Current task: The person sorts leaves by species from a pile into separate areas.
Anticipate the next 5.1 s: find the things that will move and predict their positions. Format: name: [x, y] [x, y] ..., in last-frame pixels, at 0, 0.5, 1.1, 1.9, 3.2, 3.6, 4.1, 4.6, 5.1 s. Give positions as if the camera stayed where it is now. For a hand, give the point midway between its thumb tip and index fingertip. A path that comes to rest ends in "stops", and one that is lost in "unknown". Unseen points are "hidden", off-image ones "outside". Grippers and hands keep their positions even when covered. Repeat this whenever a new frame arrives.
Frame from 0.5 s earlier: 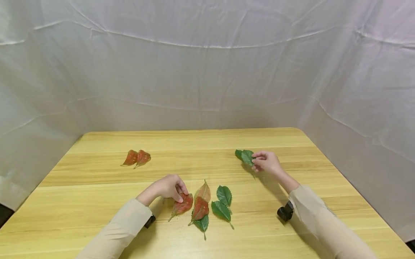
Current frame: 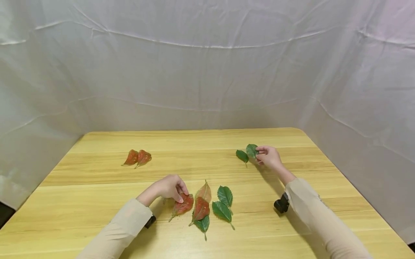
left hand: [186, 199] [186, 198] [187, 198] [187, 199] [187, 198] [187, 198] [187, 199] [188, 198] [193, 190]
right hand: [258, 153] [259, 155] [259, 156] [255, 161] [236, 186] [230, 196] [227, 206] [227, 210] [227, 211]

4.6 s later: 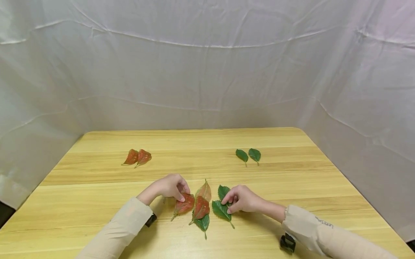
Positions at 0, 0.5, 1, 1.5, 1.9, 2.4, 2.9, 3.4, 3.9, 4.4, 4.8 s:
red leaf with pale underside: [204, 191] [204, 191] [204, 191] [206, 192] [205, 192] [202, 175] [192, 167] [182, 163] [171, 157] [164, 152] [159, 154]
left hand: [188, 197] [193, 189] [203, 179] [209, 179] [209, 181] [202, 176] [194, 168] [183, 161] [172, 157] [164, 154] [159, 154]

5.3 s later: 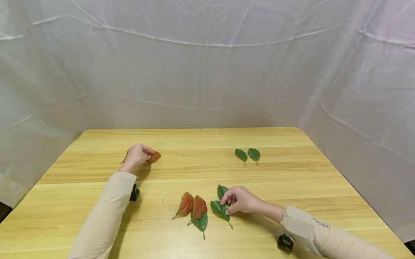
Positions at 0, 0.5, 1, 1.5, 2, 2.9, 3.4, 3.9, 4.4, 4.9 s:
left hand: [154, 155] [152, 154] [159, 152] [170, 159] [178, 166] [189, 184] [190, 195] [189, 200] stops
right hand: [225, 211] [225, 211] [225, 207] [225, 207] [226, 206] [227, 207] [227, 207] [227, 208] [227, 208] [226, 198]

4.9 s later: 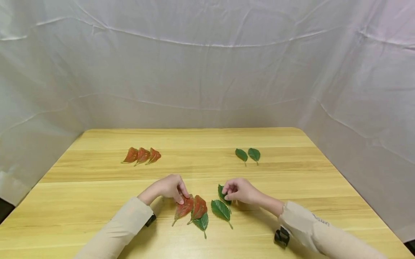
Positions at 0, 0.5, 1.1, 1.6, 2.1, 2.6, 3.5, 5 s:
serrated green leaf: [224, 194] [224, 194] [223, 193] [226, 185] [235, 171] [249, 159] [264, 148] [266, 153]
right hand: [226, 197] [225, 192] [225, 194] [229, 186] [240, 172] [253, 160] [269, 151] [270, 153]

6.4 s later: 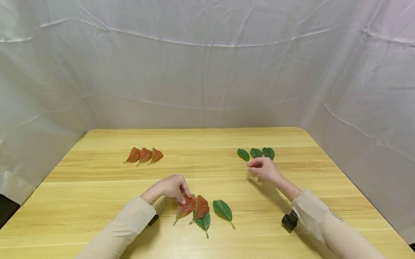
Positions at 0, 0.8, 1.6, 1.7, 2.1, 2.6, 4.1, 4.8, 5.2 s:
curled red leaf: [186, 207] [186, 207] [186, 207] [186, 207] [186, 207] [187, 208] [191, 210] [191, 204] [189, 198]
broad red leaf: [202, 206] [202, 206] [202, 206] [202, 206] [202, 206] [202, 206] [202, 208] [198, 205] [198, 188]
left hand: [188, 200] [189, 200] [188, 200] [188, 200] [189, 200] [189, 200] [202, 199] [202, 193] [199, 184]
right hand: [250, 168] [233, 185] [225, 200] [224, 201] [224, 207] stops

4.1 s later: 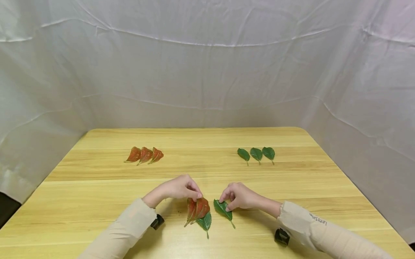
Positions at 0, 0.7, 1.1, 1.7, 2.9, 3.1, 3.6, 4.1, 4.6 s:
curled red leaf: [191, 209] [191, 203] [189, 197] stops
broad red leaf: [202, 207] [198, 205] [198, 187] [192, 171] [170, 154] stops
left hand: [202, 198] [202, 193] [199, 184] [193, 167] [171, 150] [169, 150] [168, 151] [166, 152] [171, 155]

